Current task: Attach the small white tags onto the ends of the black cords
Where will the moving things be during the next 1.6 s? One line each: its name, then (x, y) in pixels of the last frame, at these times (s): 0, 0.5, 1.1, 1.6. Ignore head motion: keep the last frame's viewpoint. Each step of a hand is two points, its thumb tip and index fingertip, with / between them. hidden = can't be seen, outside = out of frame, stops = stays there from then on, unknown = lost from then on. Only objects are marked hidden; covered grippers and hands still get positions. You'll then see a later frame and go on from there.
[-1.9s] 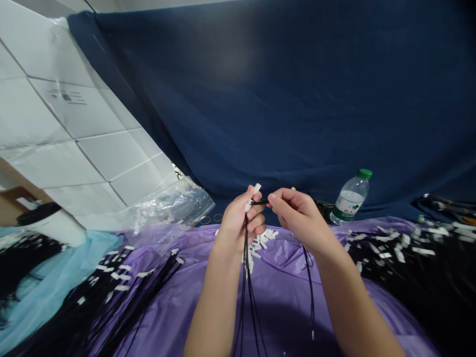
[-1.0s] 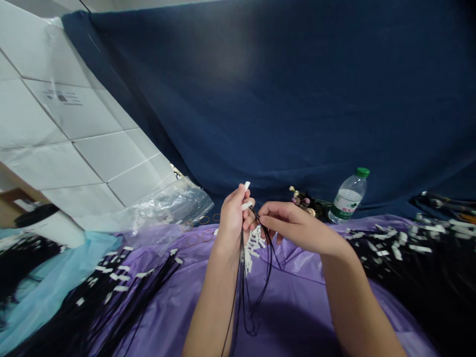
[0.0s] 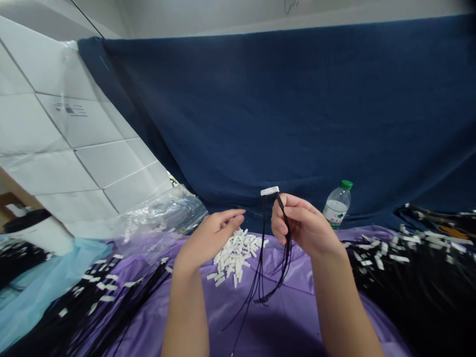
black cord bundle with white connector: (278, 243) (283, 247) outside hidden
left hand: (244, 219)/(248, 215) (254, 222)/(249, 214) unknown
right hand: (280, 207)/(283, 217) (276, 214)/(283, 220) (314, 308)/(295, 304) unknown

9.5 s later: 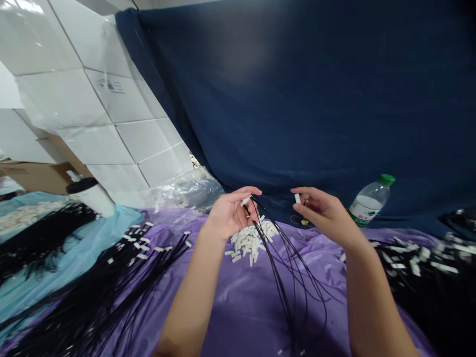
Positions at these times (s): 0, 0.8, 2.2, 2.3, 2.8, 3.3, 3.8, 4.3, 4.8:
black cord bundle with white connector: (274, 250) (261, 262) (255, 249) (256, 249) (249, 243) (253, 244) (257, 246) (262, 248) (263, 248)
small white tag: (297, 198) (283, 216) (264, 194) (265, 195) (253, 186) (258, 190) (259, 191) (267, 196) (267, 196)
left hand: (252, 195)/(259, 192) (284, 210)/(279, 220) (263, 187)/(263, 199) (264, 187)/(264, 200) (252, 181)/(253, 194) (257, 183)/(257, 197) (257, 184)/(257, 198) (268, 189)/(269, 205) (268, 190)/(270, 205)
right hand: (295, 206)/(291, 194) (265, 224)/(279, 217) (257, 227)/(260, 237) (257, 227)/(261, 236) (301, 202)/(296, 202) (363, 174)/(357, 170) (281, 200)/(278, 204) (290, 198)/(288, 204) (292, 200)/(289, 207)

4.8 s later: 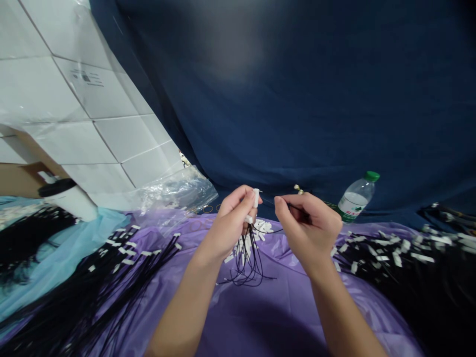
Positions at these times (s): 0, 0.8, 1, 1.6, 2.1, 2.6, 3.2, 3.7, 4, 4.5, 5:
black cord bundle with white connector: (251, 250) (241, 264) (241, 263) (245, 250) (241, 246) (235, 240) (251, 244) (255, 250) stops
small white tag: (256, 195) (262, 202) (261, 202) (235, 185) (234, 184) (237, 186) (257, 192) (269, 201) (270, 202) stops
left hand: (257, 190)/(259, 205) (265, 201)/(268, 213) (264, 200)/(267, 214) (233, 179)/(241, 189) (235, 178)/(240, 189) (240, 180)/(243, 192) (260, 192)/(262, 202) (270, 201)/(269, 215) (270, 201)/(268, 218) (271, 201)/(266, 220) (273, 203)/(269, 219)
right hand: (280, 199)/(278, 207) (273, 210)/(274, 209) (273, 211)/(273, 200) (249, 222)/(245, 226) (257, 214)/(255, 218) (397, 173)/(372, 172) (277, 206)/(272, 220) (273, 215)/(281, 237) (276, 217)/(284, 239) (279, 218)/(287, 243) (279, 221)/(289, 246)

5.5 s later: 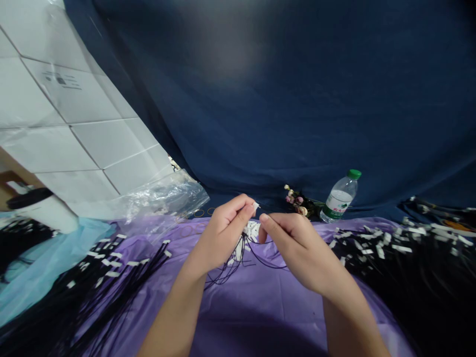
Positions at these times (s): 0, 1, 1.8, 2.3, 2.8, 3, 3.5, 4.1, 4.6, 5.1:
black cord bundle with white connector: (241, 255) (239, 253) (234, 255) (226, 249) (232, 255) (230, 253) (228, 254) (230, 258) (235, 252) (237, 258)
small white tag: (255, 206) (251, 204) (250, 208) (226, 190) (217, 188) (224, 189) (227, 191) (224, 190) (234, 192) (237, 195)
left hand: (255, 204)/(254, 222) (252, 204)/(252, 220) (251, 210)/(251, 223) (226, 186)/(230, 198) (219, 181)/(222, 192) (225, 183)/(229, 194) (229, 185)/(233, 196) (227, 184)/(230, 195) (236, 187)/(239, 198) (238, 189)/(242, 200)
right hand: (260, 217)/(263, 247) (256, 214)/(264, 241) (252, 216)/(269, 244) (256, 222)/(255, 212) (242, 226)/(235, 234) (237, 222)/(227, 228) (237, 220)/(235, 230) (260, 201)/(255, 197) (313, 181)/(305, 170) (276, 198)/(275, 199)

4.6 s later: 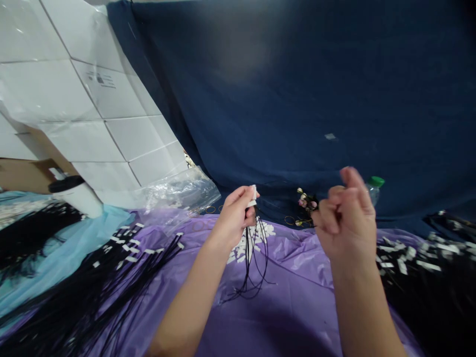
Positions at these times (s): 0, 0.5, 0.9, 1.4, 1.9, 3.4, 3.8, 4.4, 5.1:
black cord bundle with white connector: (254, 248) (257, 254) (256, 256) (256, 249) (264, 262) (266, 250) (257, 246) (260, 246) (262, 244)
small white tag: (253, 190) (258, 193) (258, 193) (262, 196) (276, 206) (241, 184) (248, 187) (254, 189) (265, 195)
left hand: (256, 185)/(258, 196) (260, 187)/(262, 199) (259, 188)/(262, 200) (265, 189)/(266, 202) (279, 198)/(276, 210) (244, 179)/(246, 189) (251, 181)/(252, 192) (257, 185)/(259, 195) (268, 189)/(268, 200)
right hand: (342, 184)/(332, 173) (299, 198)/(298, 199) (293, 204)/(291, 201) (298, 205)/(296, 207) (293, 207)/(287, 206) (274, 216)/(272, 212) (328, 181)/(313, 184) (319, 193)/(321, 191) (296, 218)/(292, 224)

